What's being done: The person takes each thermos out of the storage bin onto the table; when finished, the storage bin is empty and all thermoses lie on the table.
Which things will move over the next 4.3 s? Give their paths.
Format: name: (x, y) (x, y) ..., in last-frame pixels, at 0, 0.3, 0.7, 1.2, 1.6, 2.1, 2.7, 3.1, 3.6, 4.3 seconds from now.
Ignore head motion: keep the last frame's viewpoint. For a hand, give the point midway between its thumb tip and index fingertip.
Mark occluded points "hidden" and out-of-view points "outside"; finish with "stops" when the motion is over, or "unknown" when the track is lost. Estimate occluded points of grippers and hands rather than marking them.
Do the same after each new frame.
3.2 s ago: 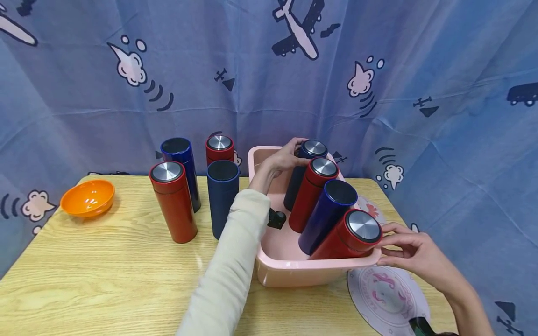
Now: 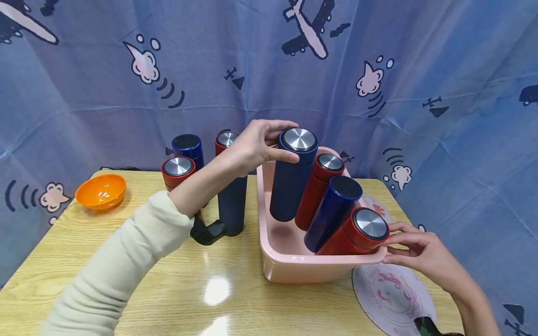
matte navy thermos with silver lid: (291, 175) (288, 177) (287, 169) (278, 148) (253, 149) (227, 170) (218, 188) (217, 200) (222, 210) (230, 226)
left hand: (309, 142) (303, 139) (297, 126) (281, 95) (258, 95) (232, 123) (222, 151) (224, 168) (230, 182) (240, 201)

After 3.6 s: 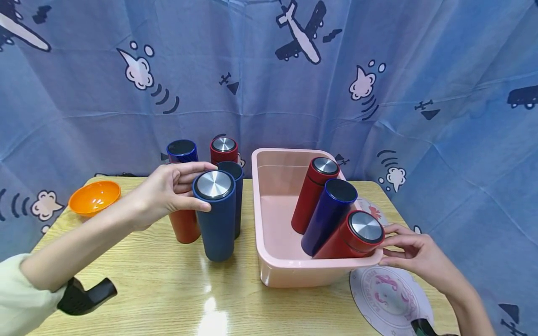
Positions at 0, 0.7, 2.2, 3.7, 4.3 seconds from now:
matte navy thermos with silver lid: (216, 216) (225, 232) (230, 232) (226, 223) (226, 223)
left hand: (225, 187) (235, 206) (238, 206) (274, 195) (323, 191)

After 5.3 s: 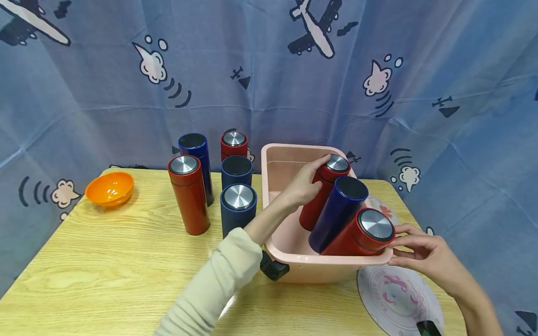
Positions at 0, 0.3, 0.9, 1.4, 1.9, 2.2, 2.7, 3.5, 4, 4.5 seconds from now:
matte red thermos with silver lid: (322, 192) (322, 192) (322, 192) (322, 192) (322, 192) (320, 191) (318, 190) (316, 190) (313, 185) (315, 179)
left hand: (334, 169) (336, 171) (351, 154) (342, 153) (342, 162) (342, 165) (341, 164) (338, 165) (335, 155) (337, 147)

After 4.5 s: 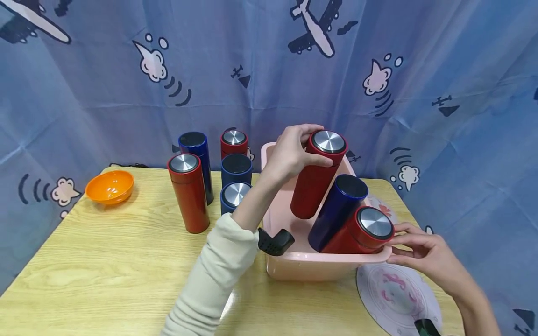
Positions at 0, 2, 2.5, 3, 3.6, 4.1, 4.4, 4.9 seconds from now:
matte red thermos with silver lid: (315, 176) hidden (250, 202) (224, 226) (200, 248) (183, 254) (179, 246) (175, 232)

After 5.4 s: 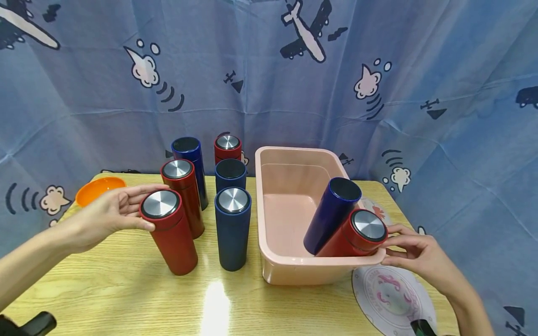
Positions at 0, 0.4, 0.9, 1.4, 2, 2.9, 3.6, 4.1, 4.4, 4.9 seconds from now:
left hand: (173, 206) (178, 203) (179, 204) (153, 198) (137, 190) (265, 231) (353, 226) (372, 223) (371, 226) (370, 228)

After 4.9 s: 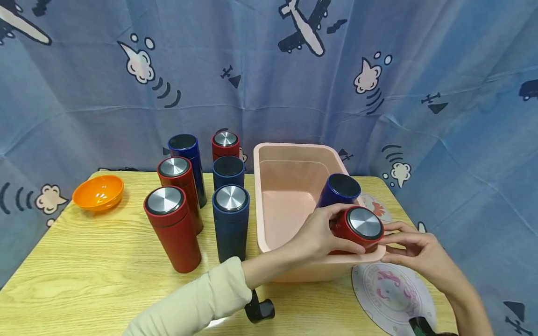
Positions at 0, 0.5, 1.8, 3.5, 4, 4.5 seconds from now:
glossy red thermos with silver lid: (352, 234) (348, 234) (337, 211) (253, 172) (236, 192) (222, 210)
left hand: (370, 226) (367, 227) (357, 191) (258, 111) unknown

